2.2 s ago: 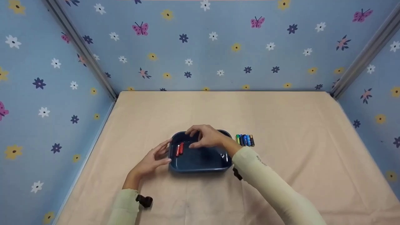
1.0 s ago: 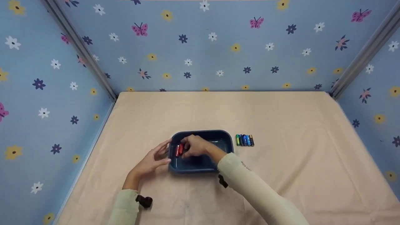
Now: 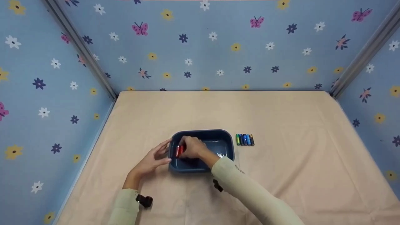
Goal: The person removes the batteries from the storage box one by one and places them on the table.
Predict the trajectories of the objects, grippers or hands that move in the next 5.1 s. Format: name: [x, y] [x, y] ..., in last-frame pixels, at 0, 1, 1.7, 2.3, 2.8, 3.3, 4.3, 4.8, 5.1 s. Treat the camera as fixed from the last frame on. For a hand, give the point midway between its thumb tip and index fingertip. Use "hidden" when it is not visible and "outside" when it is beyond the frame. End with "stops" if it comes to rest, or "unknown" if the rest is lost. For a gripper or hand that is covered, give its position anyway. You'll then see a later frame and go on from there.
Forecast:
red battery: [181, 151] [188, 151] [189, 148] [192, 147] [199, 142] [206, 141] [227, 131] [247, 132] [252, 133]
right hand: [176, 148] [183, 150] [184, 147] [187, 145] [193, 140] [200, 139] [222, 129] [242, 131] [247, 131]

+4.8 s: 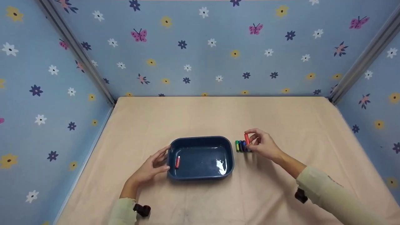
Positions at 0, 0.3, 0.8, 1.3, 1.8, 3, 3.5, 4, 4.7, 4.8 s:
red battery: [247, 139] [252, 140] [254, 145] stops
right hand: [242, 137] [246, 138] [249, 142] [248, 143] [248, 143] [242, 127] [232, 127] [219, 125] [196, 134] [194, 137]

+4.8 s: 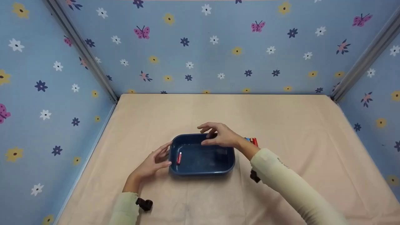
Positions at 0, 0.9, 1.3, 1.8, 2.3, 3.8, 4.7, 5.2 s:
red and white battery: [179, 158] [179, 158] [179, 158] [179, 158] [177, 157] [180, 155] [194, 146] [208, 141]
right hand: [195, 133] [180, 146] [177, 149] [174, 152] [173, 153] [174, 152] [189, 143] [202, 138]

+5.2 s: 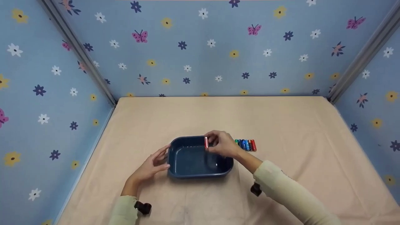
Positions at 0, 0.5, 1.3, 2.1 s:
red and white battery: [206, 143] [220, 140] [252, 140] [258, 145]
right hand: [201, 141] [215, 137] [246, 137] [253, 143]

